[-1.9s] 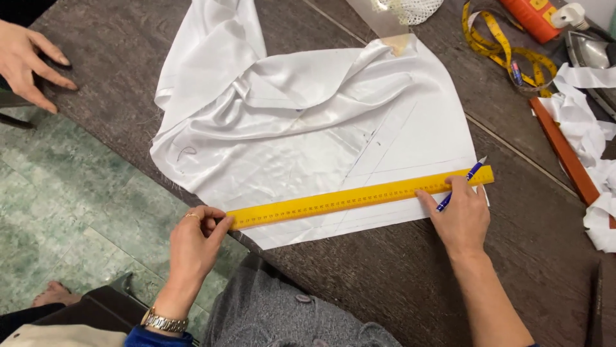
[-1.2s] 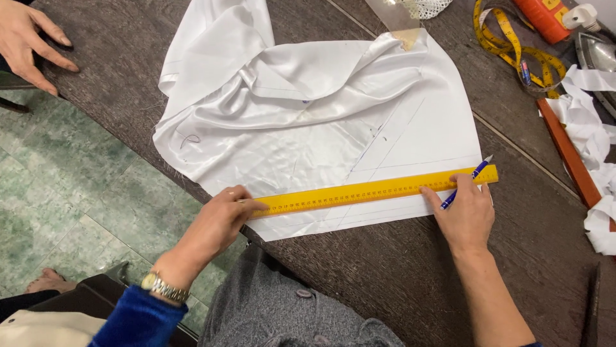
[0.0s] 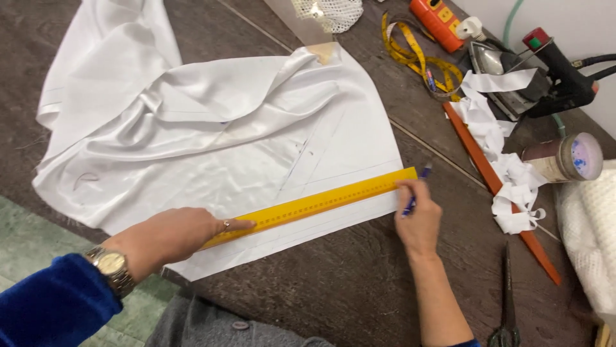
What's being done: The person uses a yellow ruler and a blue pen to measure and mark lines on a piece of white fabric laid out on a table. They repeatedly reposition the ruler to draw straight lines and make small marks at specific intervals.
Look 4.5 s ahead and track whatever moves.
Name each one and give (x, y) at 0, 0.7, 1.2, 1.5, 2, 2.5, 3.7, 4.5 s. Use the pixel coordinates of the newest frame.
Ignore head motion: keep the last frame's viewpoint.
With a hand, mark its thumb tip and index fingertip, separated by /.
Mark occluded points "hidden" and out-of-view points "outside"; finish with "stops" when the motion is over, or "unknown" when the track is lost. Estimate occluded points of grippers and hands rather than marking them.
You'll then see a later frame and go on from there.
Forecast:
blue pen: (417, 190) (425, 188) (422, 187) (422, 188) (420, 193) (291, 263) (416, 183) (414, 182)
left hand: (196, 237)/(249, 221) (199, 235)/(251, 218) (201, 233)/(254, 218) (198, 233)/(252, 220) (202, 225)/(254, 225) (202, 236)/(251, 225) (178, 237)/(226, 216) (150, 257)/(136, 250)
right hand: (404, 188)/(400, 183) (418, 186)/(409, 183) (414, 185)/(406, 184) (415, 184)/(407, 184) (410, 185)/(405, 181) (268, 262)/(257, 255) (375, 187)/(396, 181) (374, 187)/(395, 180)

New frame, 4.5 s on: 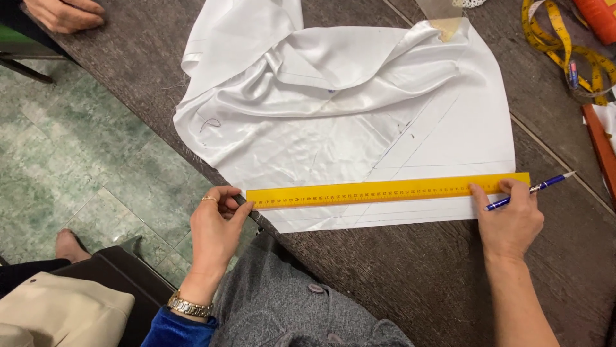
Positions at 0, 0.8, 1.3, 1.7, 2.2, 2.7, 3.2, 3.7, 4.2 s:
blue pen: (530, 190) (530, 191) (530, 191) (530, 191) (531, 191) (530, 191) (531, 191) (535, 192) (361, 236)
left hand: (251, 204)/(241, 195) (241, 199)/(245, 206) (246, 202)/(246, 205) (249, 202)/(246, 205) (249, 202)/(245, 206) (261, 203)/(265, 197) (303, 180)/(346, 193) (316, 188)/(351, 198) (299, 181)/(345, 199)
right hand: (475, 185)/(504, 183) (475, 185)/(503, 184) (475, 186)/(503, 184) (475, 186)/(504, 185) (475, 186)/(504, 185) (475, 185)/(503, 185) (476, 187)/(503, 185) (489, 187)/(506, 183) (350, 237)/(337, 226)

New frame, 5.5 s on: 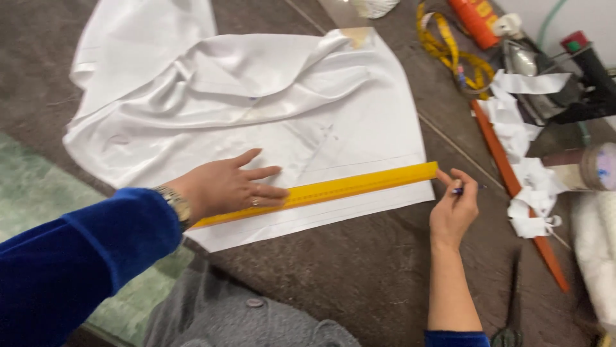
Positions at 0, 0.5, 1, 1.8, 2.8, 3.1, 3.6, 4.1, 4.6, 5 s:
blue pen: (458, 188) (457, 181) (348, 192) (339, 194) stops
left hand: (240, 192)/(280, 204) (230, 188)/(280, 202) (230, 189)/(280, 204) (156, 224)/(154, 223) (160, 228)/(165, 223) (159, 227)/(165, 224) (161, 226)/(166, 223) (162, 225)/(164, 223) (177, 223)/(167, 225) (176, 223)/(166, 225)
right hand: (460, 181)/(452, 171) (445, 177)/(437, 173) (328, 200)/(321, 193) (305, 204)/(318, 196) (313, 201)/(316, 196) (314, 201)/(315, 195) (314, 201)/(315, 195) (312, 202)/(315, 195) (304, 207)/(316, 196) (304, 207)/(316, 195)

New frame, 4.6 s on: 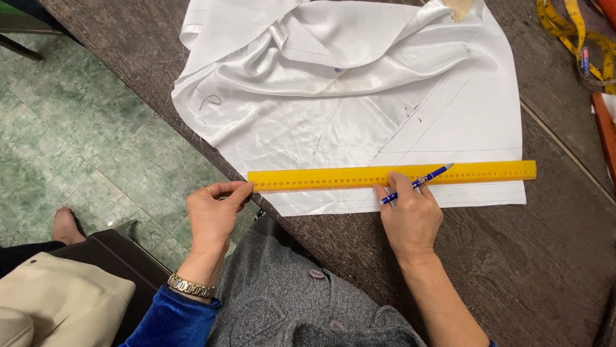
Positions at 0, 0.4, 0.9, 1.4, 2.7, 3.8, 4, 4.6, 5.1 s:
blue pen: (417, 183) (416, 182) (418, 183) (418, 181) (566, 183) (326, 208) (298, 209) (293, 210) (303, 211)
left hand: (255, 185)/(246, 185) (254, 184)/(245, 185) (258, 186)/(247, 188) (286, 180)/(291, 189) (278, 169)/(326, 175) (283, 174)/(325, 178) (286, 174)/(324, 178) (286, 178)/(312, 179) (284, 178)/(312, 177)
right hand: (379, 187)/(393, 178) (378, 188)/(394, 177) (380, 190)/(395, 178) (382, 185)/(397, 175) (547, 176)/(542, 169) (326, 213)/(314, 205) (296, 218)/(287, 209) (289, 218)/(283, 209) (298, 218)/(292, 211)

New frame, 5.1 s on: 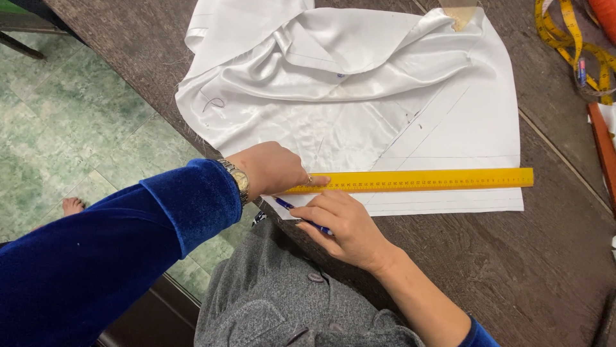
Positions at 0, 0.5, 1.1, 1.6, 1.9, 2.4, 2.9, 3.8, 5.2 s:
blue pen: (302, 215) (332, 217) (306, 216) (332, 217) (353, 218) (338, 217) (371, 216) (378, 216) (395, 214)
left hand: (283, 182)/(312, 181) (280, 183)/(319, 182) (286, 185)/(307, 183) (290, 189)/(300, 187) (299, 187)/(305, 186) (305, 188)/(313, 189) (316, 190)/(324, 188) (336, 183)/(342, 191) (347, 181)/(350, 190)
right hand: (297, 222)/(292, 215) (328, 222)/(320, 215) (302, 224)/(295, 216) (326, 221)/(318, 215) (349, 221)/(343, 213) (332, 221)/(327, 215) (366, 219)/(360, 213) (372, 218)/(368, 211) (391, 214)/(386, 211)

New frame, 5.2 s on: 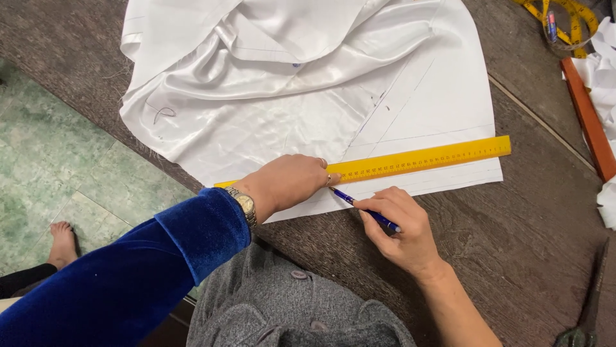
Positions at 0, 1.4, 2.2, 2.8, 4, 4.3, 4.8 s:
blue pen: (365, 208) (407, 204) (430, 198) (479, 198) (454, 193) (470, 188) (505, 184)
left hand: (317, 177)/(323, 186) (341, 177)/(346, 181) (362, 177)/(366, 175) (383, 164)/(387, 175) (408, 168)/(411, 164) (411, 167)/(414, 163) (421, 160)/(422, 162)
right hand: (362, 209)/(356, 206) (404, 207)/(401, 203) (427, 199)/(423, 196) (478, 194)/(475, 192) (446, 191)/(442, 187) (465, 186)/(461, 183) (500, 180)/(496, 177)

